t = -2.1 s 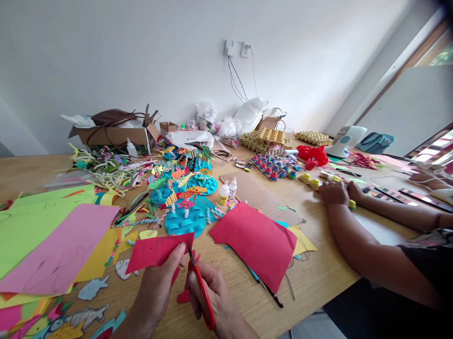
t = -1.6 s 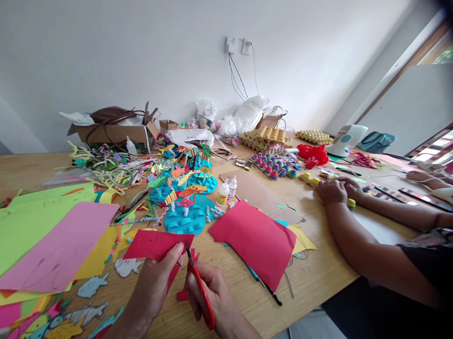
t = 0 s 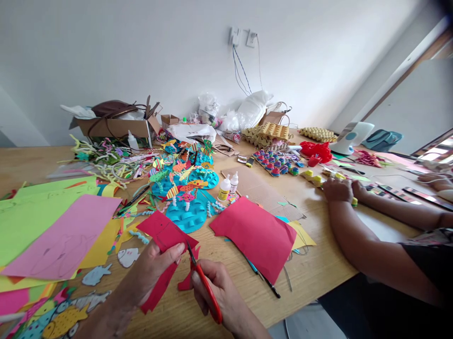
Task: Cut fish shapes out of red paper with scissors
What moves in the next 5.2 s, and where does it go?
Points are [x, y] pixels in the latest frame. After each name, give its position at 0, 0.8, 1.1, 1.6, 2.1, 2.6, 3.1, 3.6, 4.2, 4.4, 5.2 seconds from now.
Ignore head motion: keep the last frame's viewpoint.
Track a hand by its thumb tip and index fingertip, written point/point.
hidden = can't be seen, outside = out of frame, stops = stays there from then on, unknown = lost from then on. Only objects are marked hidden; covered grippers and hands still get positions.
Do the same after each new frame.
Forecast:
small red paper with fish outlines: [166, 234] [169, 234] [170, 234] [173, 231] [174, 231] [176, 229] [180, 228] [180, 228] [180, 229] [182, 229] [176, 231]
left hand: [185, 241]/[180, 247] [187, 244]/[182, 247] [186, 246]/[182, 251] [187, 244]/[179, 256] [188, 245]/[180, 254] [188, 245]/[190, 245] [186, 243]/[184, 250] [187, 239]/[190, 243] [188, 241]/[187, 250] [188, 241]/[190, 249] [185, 230]/[183, 231]

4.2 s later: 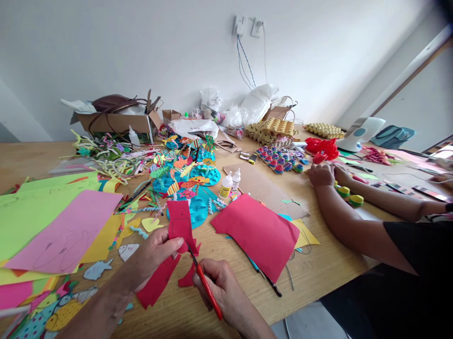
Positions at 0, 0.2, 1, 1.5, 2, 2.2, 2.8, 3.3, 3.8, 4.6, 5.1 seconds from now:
red-handled scissors: [205, 280] [204, 280] [205, 276] [204, 271] [200, 272] [198, 272] [204, 276] [206, 280] stops
small red paper with fish outlines: [180, 226] [182, 226] [176, 228] [172, 235] [167, 253] [168, 248] [178, 246] [182, 248] [182, 250] [183, 252] [182, 253]
left hand: [188, 239]/[187, 248] [188, 239]/[190, 247] [185, 228]/[183, 229] [164, 233]/[170, 225] [175, 244]/[175, 254] [175, 238]/[173, 248] [185, 234]/[177, 247] [188, 238]/[181, 251] [191, 241]/[183, 252] [193, 244]/[189, 255] unknown
right hand: [191, 273]/[195, 295] [192, 272]/[195, 294] [193, 266]/[199, 286] [199, 259]/[190, 281] [188, 259]/[184, 282] [188, 262]/[184, 279] [193, 262]/[187, 279] [197, 267]/[188, 287] [198, 268]/[190, 287] [196, 268]/[191, 288] [194, 271]/[195, 292]

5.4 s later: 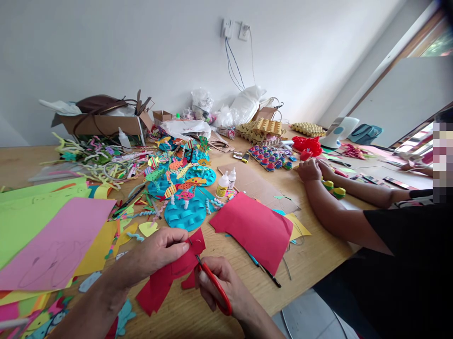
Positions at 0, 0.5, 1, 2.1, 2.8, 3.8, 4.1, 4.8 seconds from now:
red-handled scissors: [212, 282] [218, 267] [203, 266] [207, 273] [209, 273] [207, 274] stops
small red paper with fish outlines: [185, 256] [191, 237] [177, 231] stops
left hand: [189, 245]/[183, 259] [184, 229]/[191, 226] [189, 227]/[190, 232] [189, 230]/[189, 231] [192, 229]/[190, 231] [187, 234]/[182, 250] [185, 235]/[180, 247] [186, 237]/[187, 243]
right hand: [199, 272]/[203, 293] [209, 251]/[203, 271] [195, 247]/[189, 266] [198, 257]/[194, 279] [202, 262]/[201, 282] [194, 266]/[200, 286] [195, 276]/[204, 291] [194, 277]/[207, 292]

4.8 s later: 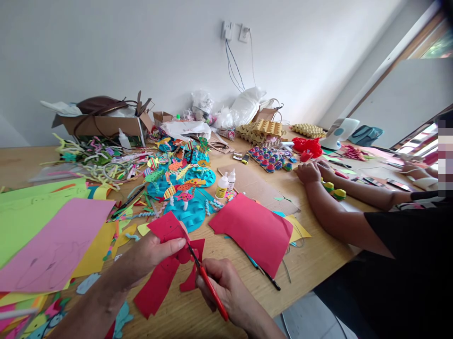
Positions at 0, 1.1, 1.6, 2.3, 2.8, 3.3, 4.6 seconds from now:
right hand: [192, 279]/[206, 295] [204, 258]/[187, 276] [200, 258]/[188, 276] [198, 260]/[187, 280] [197, 260]/[187, 281] [198, 260]/[194, 280] [199, 265]/[201, 287]

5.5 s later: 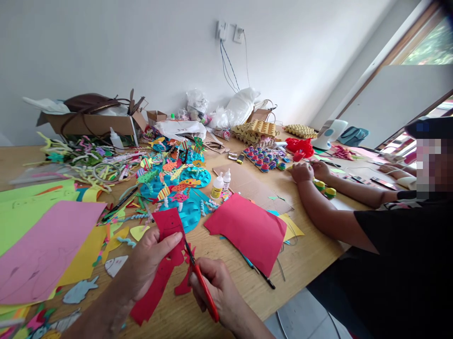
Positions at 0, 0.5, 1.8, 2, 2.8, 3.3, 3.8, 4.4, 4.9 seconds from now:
red-handled scissors: [200, 278] [204, 278] [212, 284] [222, 261] [201, 242] [199, 230] [186, 263] stops
small red paper with fish outlines: [171, 233] [174, 235] [167, 233] [170, 237] [159, 221] [162, 223] [153, 219] [157, 222] [158, 222]
left hand: [186, 233]/[186, 230] [192, 236]/[192, 235] [185, 234]/[182, 241] [190, 241]/[186, 246] [174, 218]/[180, 218] [179, 226]/[182, 228] [170, 221]/[171, 220] [176, 224]/[178, 227] [177, 224]/[178, 223]
right hand: [186, 272]/[197, 293] [195, 266]/[188, 285] [204, 272]/[198, 292] [203, 266]/[205, 264] [178, 242]/[185, 240] [172, 234]/[183, 228] [170, 256]/[180, 271] [174, 254]/[178, 272] [172, 255]/[184, 274]

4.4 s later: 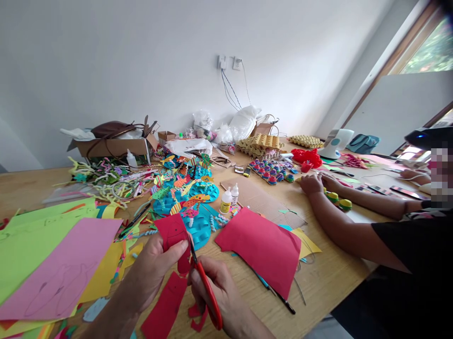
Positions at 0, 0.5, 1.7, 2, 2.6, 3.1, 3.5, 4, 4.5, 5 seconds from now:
red-handled scissors: [202, 280] [202, 279] [218, 250] [216, 252] [207, 281] [207, 281] [207, 281] [208, 282] [209, 282] [210, 286]
small red paper with fish outlines: [174, 237] [175, 237] [186, 242] [185, 244] [181, 241] [181, 242] stops
left hand: [192, 239]/[193, 242] [192, 239]/[193, 238] [199, 244]/[204, 240] [196, 244]/[198, 248] [191, 239]/[192, 241] [193, 241]/[195, 241] [195, 241]/[194, 245] [195, 240]/[195, 242] [195, 241]/[193, 247] [193, 243]/[190, 250]
right hand: [190, 269]/[194, 289] [188, 270]/[200, 291] [193, 261]/[203, 250] [193, 261]/[202, 251] [194, 266]/[195, 289] [195, 266]/[197, 290] [195, 268]/[195, 291] [194, 273]/[206, 296] [195, 274]/[209, 299] [198, 279]/[213, 297]

